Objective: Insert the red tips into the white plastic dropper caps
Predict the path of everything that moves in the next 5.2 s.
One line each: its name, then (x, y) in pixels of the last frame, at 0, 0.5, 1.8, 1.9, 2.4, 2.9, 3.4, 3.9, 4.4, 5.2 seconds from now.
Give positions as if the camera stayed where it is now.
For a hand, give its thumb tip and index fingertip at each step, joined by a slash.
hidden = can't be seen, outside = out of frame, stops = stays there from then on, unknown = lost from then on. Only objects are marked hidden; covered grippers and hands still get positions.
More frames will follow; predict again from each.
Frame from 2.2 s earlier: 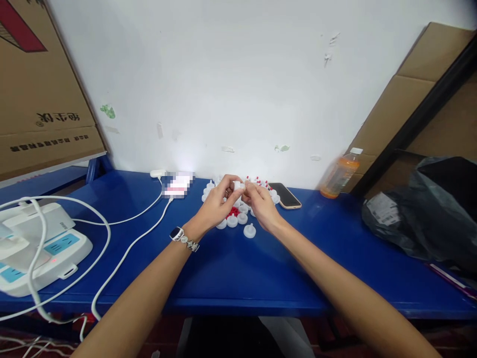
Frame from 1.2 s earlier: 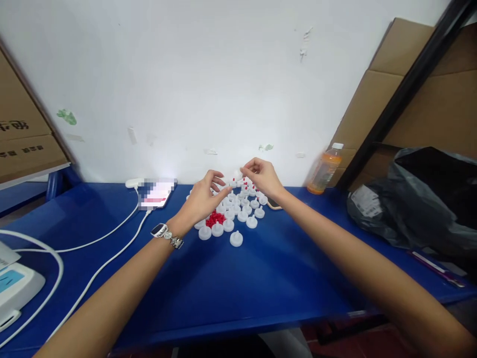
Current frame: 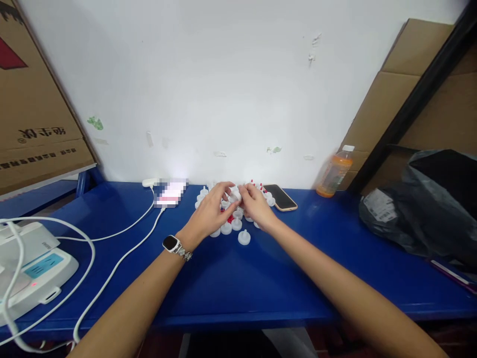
white plastic dropper cap: (236, 192) (234, 191) (241, 182) hidden hidden hidden hidden hidden hidden hidden
white plastic dropper cap: hidden hidden hidden hidden (248, 184) (237, 195) (234, 202) (224, 199) (251, 211) hidden
left hand: (238, 202)/(236, 186) (236, 192)/(237, 188) (233, 204)/(231, 206) (233, 204)/(232, 206) (237, 197)/(235, 201) (239, 201)/(243, 191) (241, 210)/(243, 197) (224, 199)/(221, 193) (239, 209)/(236, 203) (253, 202)/(250, 204)
right hand: (239, 184)/(243, 195) (247, 183)/(248, 201) (242, 182)/(240, 183) (244, 180)/(242, 179) (251, 185)/(250, 184) (237, 202)/(239, 205) (239, 194)/(243, 212) (230, 201)/(227, 207) (251, 209)/(251, 210) (267, 197)/(270, 201)

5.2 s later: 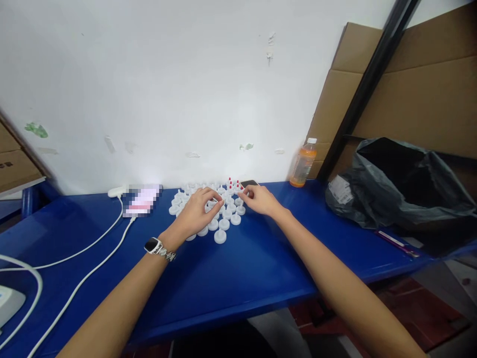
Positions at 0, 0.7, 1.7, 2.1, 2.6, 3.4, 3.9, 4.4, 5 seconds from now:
white plastic dropper cap: hidden (246, 191) (215, 198) (208, 200) (202, 194) (200, 209) (206, 231) hidden hidden
white plastic dropper cap: hidden hidden hidden hidden hidden hidden hidden (240, 186) (214, 194)
left hand: (223, 202)/(222, 204) (224, 207)/(223, 208) (211, 198)/(217, 197) (216, 209)/(214, 196) (207, 196)/(205, 203) (206, 216)/(203, 207) (192, 197)/(196, 209) (219, 200)/(215, 206) (220, 201)/(217, 190)
right hand: (240, 195)/(244, 199) (245, 197)/(249, 195) (209, 211)/(212, 202) (211, 194)/(219, 208) (206, 185)/(215, 205) (204, 203)/(207, 205) (201, 233)/(203, 237) (241, 190)/(240, 184) (218, 188)/(223, 193)

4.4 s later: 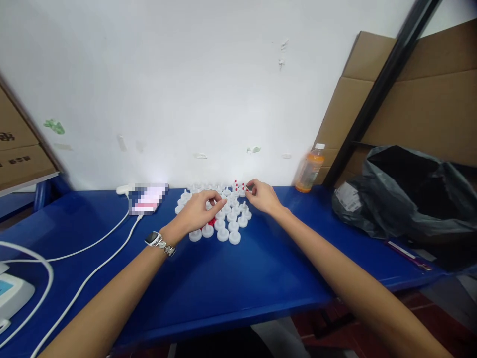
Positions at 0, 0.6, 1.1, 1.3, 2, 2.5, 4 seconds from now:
white plastic dropper cap: (247, 189) (222, 195) (206, 192) (178, 186) (206, 233) hidden hidden
white plastic dropper cap: hidden hidden hidden hidden hidden (237, 189) (213, 200)
left hand: (227, 201)/(222, 208) (228, 203)/(225, 191) (207, 191)/(208, 193) (177, 175)/(186, 187) (200, 196)/(201, 202) (217, 196)/(215, 202) (216, 206)/(217, 195)
right hand: (247, 192)/(247, 187) (227, 190)/(231, 195) (212, 183)/(217, 200) (223, 182)/(226, 199) (204, 229)/(207, 232) (235, 190)/(235, 188) (219, 191)/(225, 209)

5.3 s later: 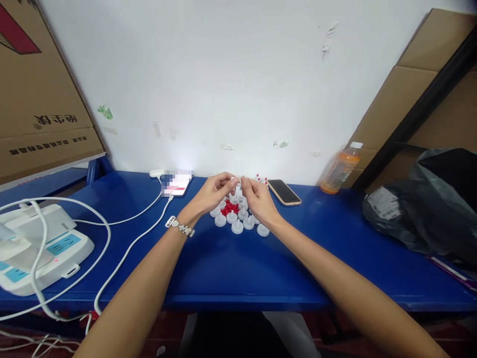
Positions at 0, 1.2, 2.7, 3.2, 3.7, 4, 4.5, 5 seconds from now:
white plastic dropper cap: hidden hidden (250, 185) (250, 185) (252, 183) (266, 181) (267, 177) hidden
left hand: (242, 180)/(240, 186) (248, 193)/(247, 186) (250, 185)/(247, 185) (244, 181)/(239, 194) (241, 173)/(236, 190) (235, 188)/(232, 196) (252, 191)/(250, 196) (254, 192)/(251, 198)
right hand: (242, 177)/(247, 195) (250, 185)/(249, 189) (251, 185)/(248, 181) (247, 190)/(245, 194) (252, 183)/(257, 195) (262, 177)/(261, 187) (267, 177)/(266, 177) (259, 187)/(258, 187)

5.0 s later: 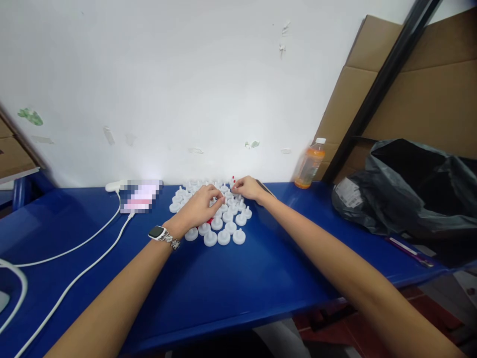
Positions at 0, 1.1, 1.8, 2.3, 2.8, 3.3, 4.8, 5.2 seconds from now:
white plastic dropper cap: hidden (223, 202) (228, 199) (233, 192) hidden hidden hidden hidden
white plastic dropper cap: hidden hidden hidden hidden hidden (239, 183) (214, 211) (229, 198)
left hand: (225, 199)/(224, 205) (216, 203)/(213, 208) (184, 179)/(186, 199) (207, 209)/(207, 210) (229, 195)/(225, 201) (237, 190)/(233, 195) (205, 199)/(200, 214) (183, 193)/(180, 208)
right hand: (233, 191)/(232, 191) (217, 206)/(220, 203) (223, 201)/(222, 202) (232, 191)/(234, 192) (233, 183)/(232, 186) (242, 182)/(243, 182) (211, 207)/(206, 213) (226, 197)/(224, 198)

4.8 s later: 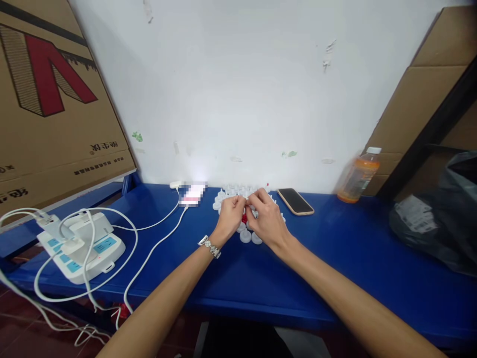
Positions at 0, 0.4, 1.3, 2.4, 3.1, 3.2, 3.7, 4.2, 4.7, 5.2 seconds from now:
white plastic dropper cap: (253, 210) (266, 201) (216, 210) hidden hidden hidden hidden hidden hidden hidden
white plastic dropper cap: hidden hidden hidden (268, 190) (256, 206) (256, 207) (257, 202) (260, 203) (261, 201) (248, 194)
left hand: (245, 199)/(240, 212) (228, 193)/(225, 205) (211, 208)/(216, 206) (259, 195)/(260, 196) (248, 206)/(248, 211) (251, 208)/(249, 212) (252, 194)/(250, 206) (252, 195)/(249, 208) (245, 206)/(241, 210) (242, 209)/(241, 212)
right hand: (250, 207)/(246, 211) (263, 200)/(261, 201) (219, 207)/(218, 210) (268, 185)/(269, 186) (252, 209)/(250, 206) (252, 210)/(251, 207) (254, 204)/(253, 202) (257, 202)/(254, 203) (260, 204)/(264, 202) (247, 192)/(247, 193)

